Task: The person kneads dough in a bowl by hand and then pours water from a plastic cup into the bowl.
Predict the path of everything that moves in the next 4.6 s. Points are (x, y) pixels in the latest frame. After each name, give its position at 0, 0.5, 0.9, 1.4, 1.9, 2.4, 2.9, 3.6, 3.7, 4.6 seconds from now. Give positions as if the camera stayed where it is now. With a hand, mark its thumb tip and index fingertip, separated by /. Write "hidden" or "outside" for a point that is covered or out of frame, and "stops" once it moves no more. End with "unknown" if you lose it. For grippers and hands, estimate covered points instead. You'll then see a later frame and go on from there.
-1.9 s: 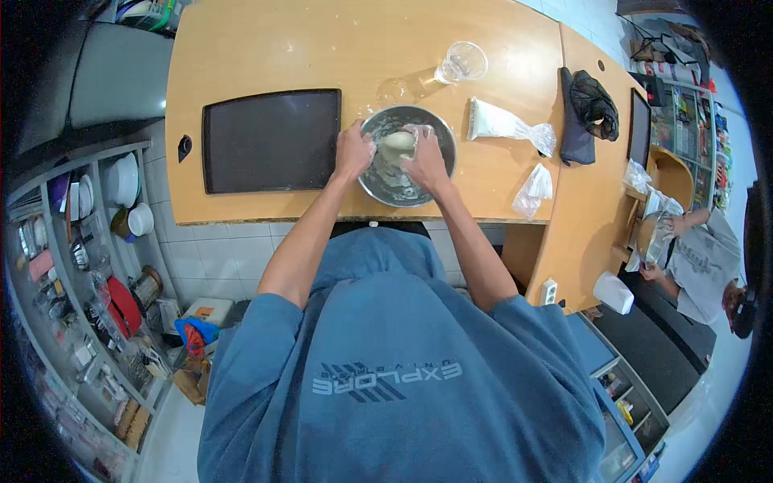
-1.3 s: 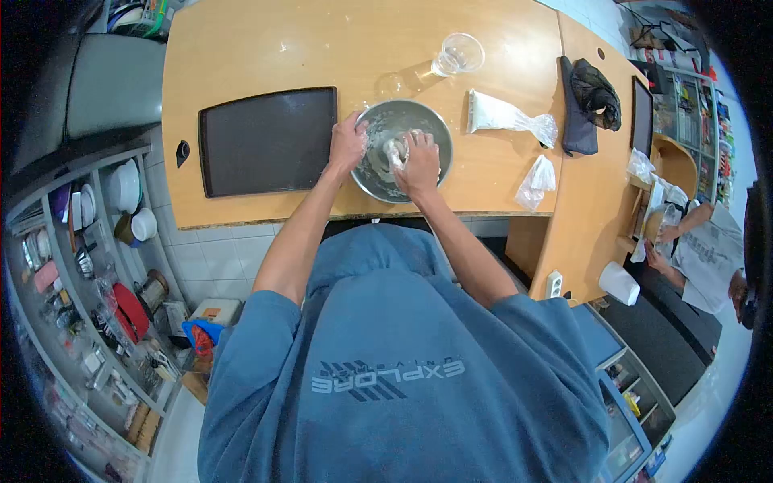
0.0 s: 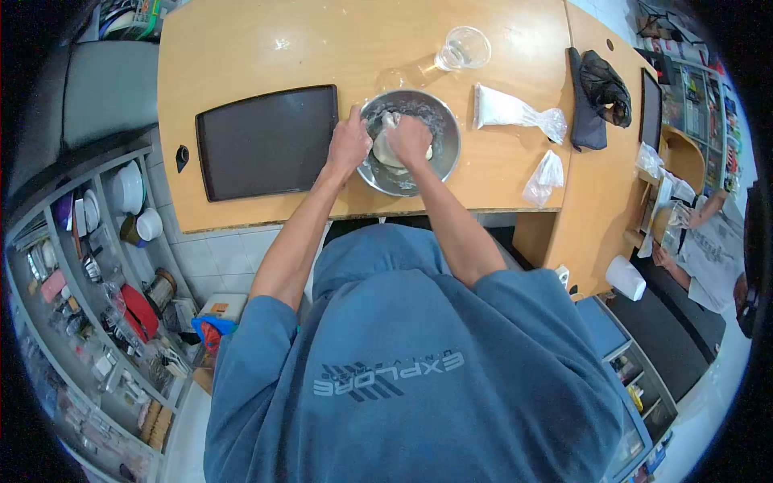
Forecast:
pale dough ball: (394, 149) (400, 158) (398, 151) (393, 154) (394, 167) (395, 157) (390, 156) (391, 134) (393, 146) (396, 156)
left hand: (365, 123)/(360, 114) (367, 126)/(362, 114) (366, 128)/(360, 116) (369, 129)/(363, 114) (371, 129)/(365, 118) (363, 128)/(358, 123) (363, 129)/(357, 121) (367, 121)/(365, 126) (367, 120)/(365, 124) (369, 126)/(364, 131)
right hand: (387, 123)/(397, 129) (408, 142)/(419, 121) (405, 153)/(406, 132) (386, 143)/(393, 132) (383, 151)/(396, 147) (382, 125)/(392, 124) (401, 160)/(404, 132) (390, 132)/(397, 126) (391, 139)/(401, 137) (383, 131)/(395, 135)

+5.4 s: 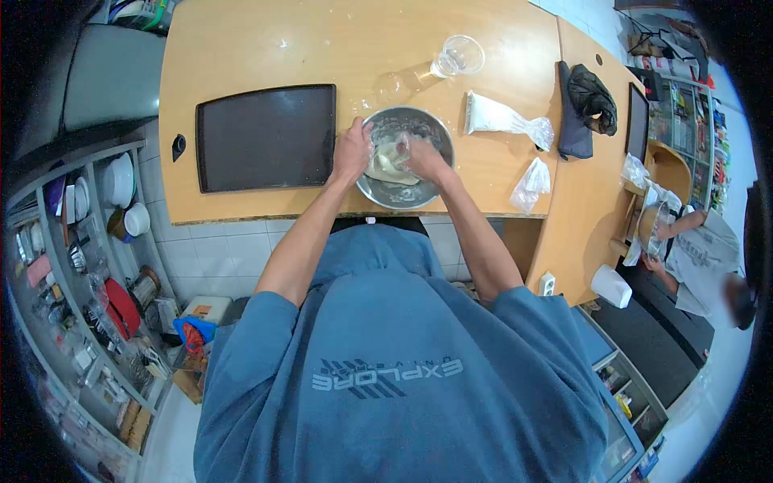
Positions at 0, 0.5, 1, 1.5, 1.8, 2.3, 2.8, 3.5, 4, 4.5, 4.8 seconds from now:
pale dough ball: (391, 163) (389, 160) (395, 147) (391, 167) (390, 165) (387, 161) (382, 166) (392, 164) stops
left hand: (370, 124)/(364, 127) (367, 125)/(365, 125) (367, 130)/(365, 130) (369, 129)/(365, 134) (367, 130)/(361, 138) (368, 130)/(363, 134) (367, 128)/(363, 131) (372, 118)/(370, 109) (372, 117)/(368, 113) (369, 121)/(367, 109) (369, 119)/(366, 107)
right hand: (401, 164)/(405, 140) (395, 161)/(401, 146) (394, 144)/(405, 141) (380, 154)/(388, 153) (374, 138)/(381, 135) (392, 168)/(406, 145) (382, 173)/(390, 154) (392, 158)/(400, 152) (382, 149)/(388, 138) (383, 148)/(391, 135) (392, 156)/(404, 149)

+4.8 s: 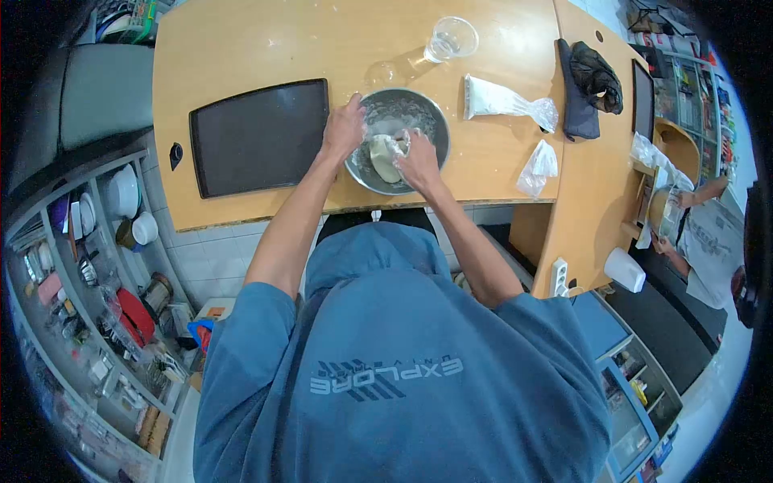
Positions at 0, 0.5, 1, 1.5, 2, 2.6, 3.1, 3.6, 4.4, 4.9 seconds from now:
pale dough ball: (386, 157) (385, 161) (381, 151) (382, 149) (391, 138) (381, 161) (380, 147) (380, 150) (391, 154) (390, 166)
right hand: (389, 147)/(401, 139) (379, 140)/(397, 133) (374, 128)/(392, 115) (383, 150)/(387, 125) (397, 140)/(402, 113) (375, 157)/(386, 147) (375, 125)/(387, 118) (384, 155)/(391, 131) (380, 156)/(394, 135) (381, 146)/(389, 149)

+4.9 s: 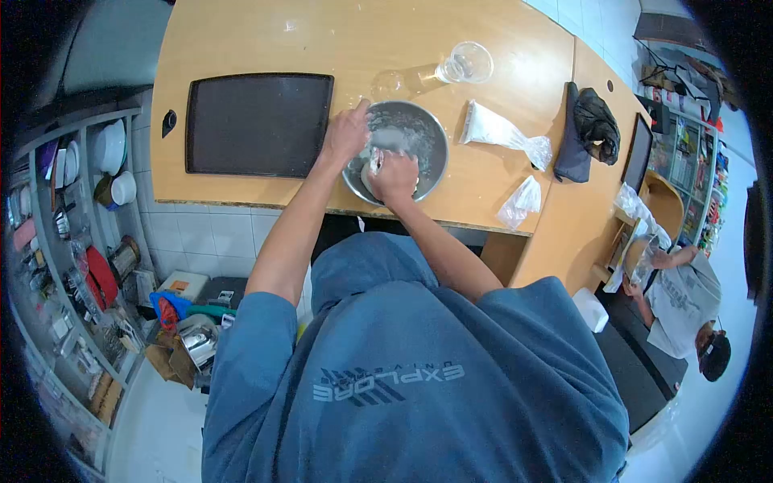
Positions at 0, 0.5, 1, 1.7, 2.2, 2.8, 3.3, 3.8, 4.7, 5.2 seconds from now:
pale dough ball: (379, 176) (375, 161) (380, 158) (398, 147) (385, 172) (384, 157) (391, 156) (391, 152) (389, 164) (388, 156)
left hand: (369, 118)/(367, 104) (365, 118)/(362, 109) (362, 121)/(359, 108) (362, 120)/(358, 104) (362, 119)/(357, 110) (362, 119)/(357, 114) (362, 117)/(359, 107) (368, 122)/(361, 110) (369, 118)/(366, 116) (367, 120)/(365, 119)
right hand: (374, 155)/(381, 159) (368, 136)/(375, 132) (376, 132)/(382, 134) (398, 158)/(408, 129) (372, 155)/(383, 155) (365, 136)/(375, 129) (392, 138)/(402, 135) (398, 161)/(410, 126) (388, 150)/(395, 150) (383, 136)/(396, 126)

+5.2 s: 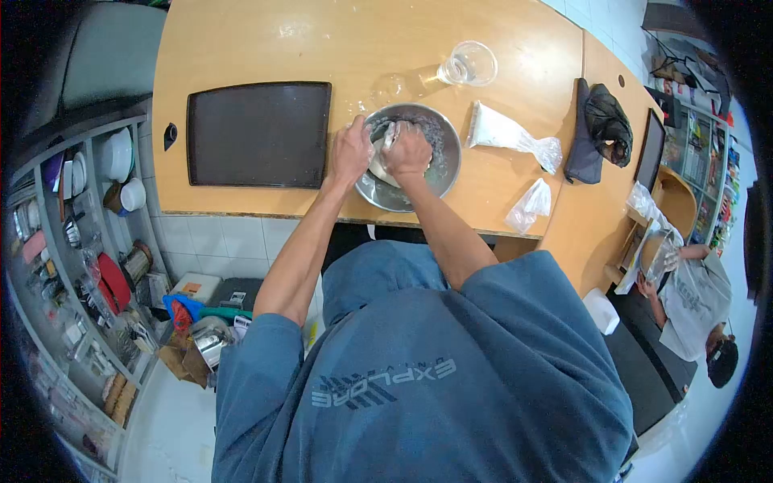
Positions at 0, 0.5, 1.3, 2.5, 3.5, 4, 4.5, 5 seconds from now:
clear plastic cup: (469, 65) (469, 65) (471, 70) (493, 133) (453, 176) (452, 180) stops
left hand: (366, 128)/(364, 127) (367, 130)/(361, 126) (362, 139)/(359, 131) (363, 142)/(356, 131) (359, 165)/(347, 147) stops
right hand: (385, 143)/(398, 132) (404, 143)/(410, 134) (449, 89)/(486, 69) (466, 148)/(507, 117) (439, 187)/(465, 161) (433, 198)/(467, 163) (435, 201)/(466, 165) (436, 203)/(463, 168)

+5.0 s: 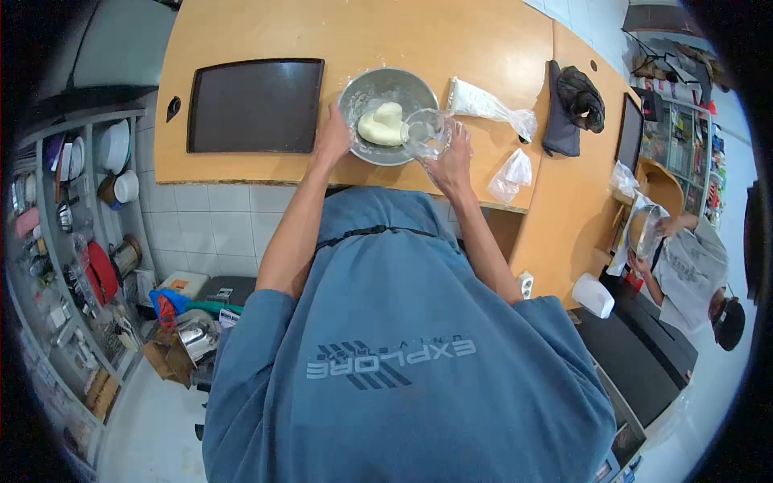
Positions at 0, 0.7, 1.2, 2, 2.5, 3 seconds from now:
clear plastic cup: (429, 134) (427, 135) (427, 135) (430, 131) (473, 49) (460, 39)
right hand: (417, 152)/(440, 119) (416, 153)/(437, 115) (415, 154)/(434, 115) (415, 149)/(436, 111) (448, 57)/(480, 39) (437, 43)/(468, 31)

